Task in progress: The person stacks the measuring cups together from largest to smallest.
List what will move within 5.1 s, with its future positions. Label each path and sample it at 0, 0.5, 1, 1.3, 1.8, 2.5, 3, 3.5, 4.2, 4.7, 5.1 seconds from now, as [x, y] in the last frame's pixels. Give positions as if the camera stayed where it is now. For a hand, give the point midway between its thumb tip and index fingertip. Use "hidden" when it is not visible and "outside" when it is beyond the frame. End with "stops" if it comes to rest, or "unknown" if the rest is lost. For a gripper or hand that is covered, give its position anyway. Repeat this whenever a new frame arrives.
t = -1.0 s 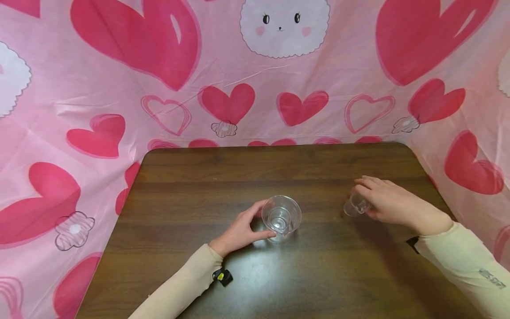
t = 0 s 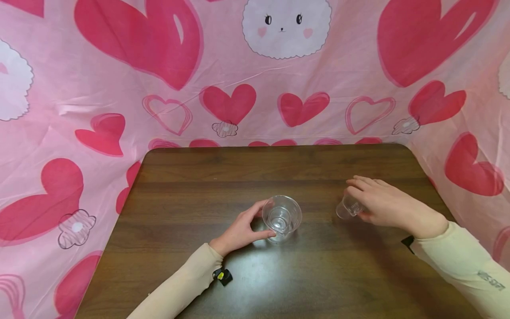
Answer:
medium clear measuring cup: [349, 206] [344, 207] [341, 208] [337, 208] [333, 206] [328, 204] [320, 204] [312, 204] [302, 201] [295, 202] [290, 205]
right hand: [356, 207] [351, 208] [347, 207] [343, 207] [340, 206] [334, 203] [326, 204] [316, 204] [305, 201] [297, 202] [293, 204]

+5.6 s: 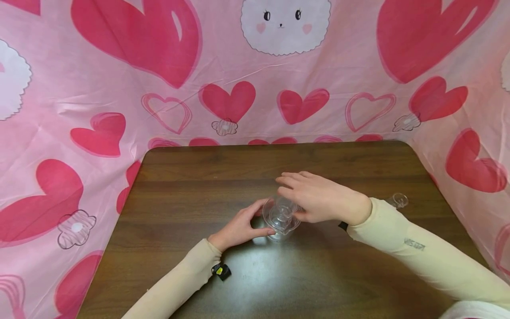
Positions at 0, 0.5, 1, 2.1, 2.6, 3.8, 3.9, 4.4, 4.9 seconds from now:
medium clear measuring cup: [284, 207] [283, 210] [280, 212] [279, 217] stops
right hand: [288, 208] [287, 210] [284, 212] [280, 216] [281, 216] [280, 214] [280, 215] [291, 213] [300, 209]

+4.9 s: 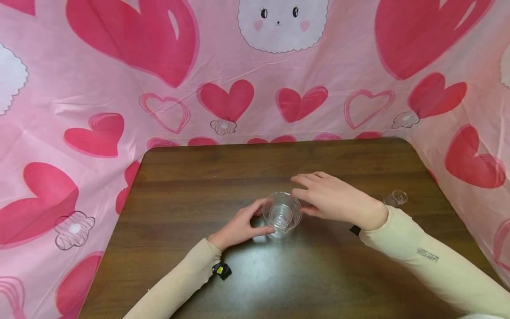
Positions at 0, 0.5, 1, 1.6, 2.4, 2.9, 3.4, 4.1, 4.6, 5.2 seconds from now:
right hand: [300, 207] [317, 204] [332, 204] [345, 202] [362, 198] [376, 200] [392, 199] [402, 204] [405, 204] [406, 200]

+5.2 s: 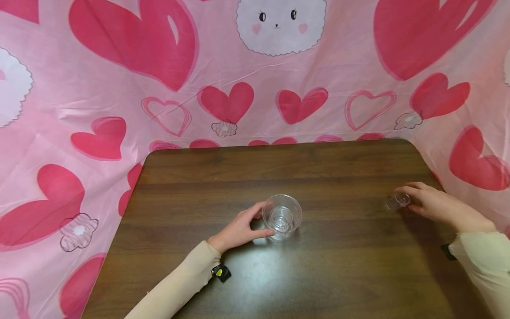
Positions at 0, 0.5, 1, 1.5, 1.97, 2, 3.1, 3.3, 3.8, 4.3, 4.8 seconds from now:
small clear measuring cup: [398, 201] [399, 202] [401, 202] [398, 205] [395, 205] [394, 205] [382, 207] [380, 208] [372, 207] [361, 207] [349, 205]
right hand: [408, 203] [406, 202] [408, 204] [406, 206] [403, 206] [403, 206] [391, 208] [390, 208] [380, 209] [369, 209] [356, 207]

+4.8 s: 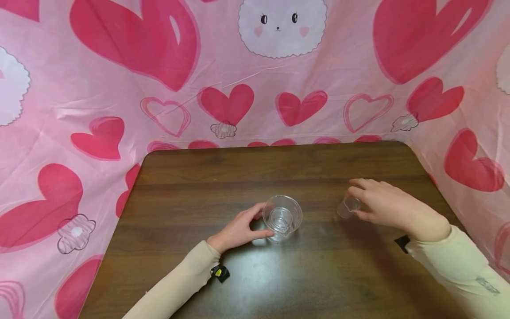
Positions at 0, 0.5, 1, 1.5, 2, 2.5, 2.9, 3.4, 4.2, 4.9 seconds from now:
small clear measuring cup: [348, 206] [342, 203] [331, 198] [318, 192] [305, 194] [294, 200] [286, 205] [282, 214] stops
right hand: [355, 208] [347, 206] [337, 200] [322, 194] [309, 195] [297, 201] [289, 205] [285, 212] stops

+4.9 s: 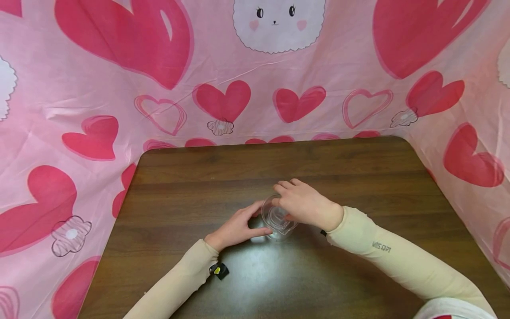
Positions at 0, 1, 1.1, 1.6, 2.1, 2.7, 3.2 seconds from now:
right hand: [281, 214] [280, 214] [280, 214] [281, 211] [287, 209] [295, 204] [304, 203]

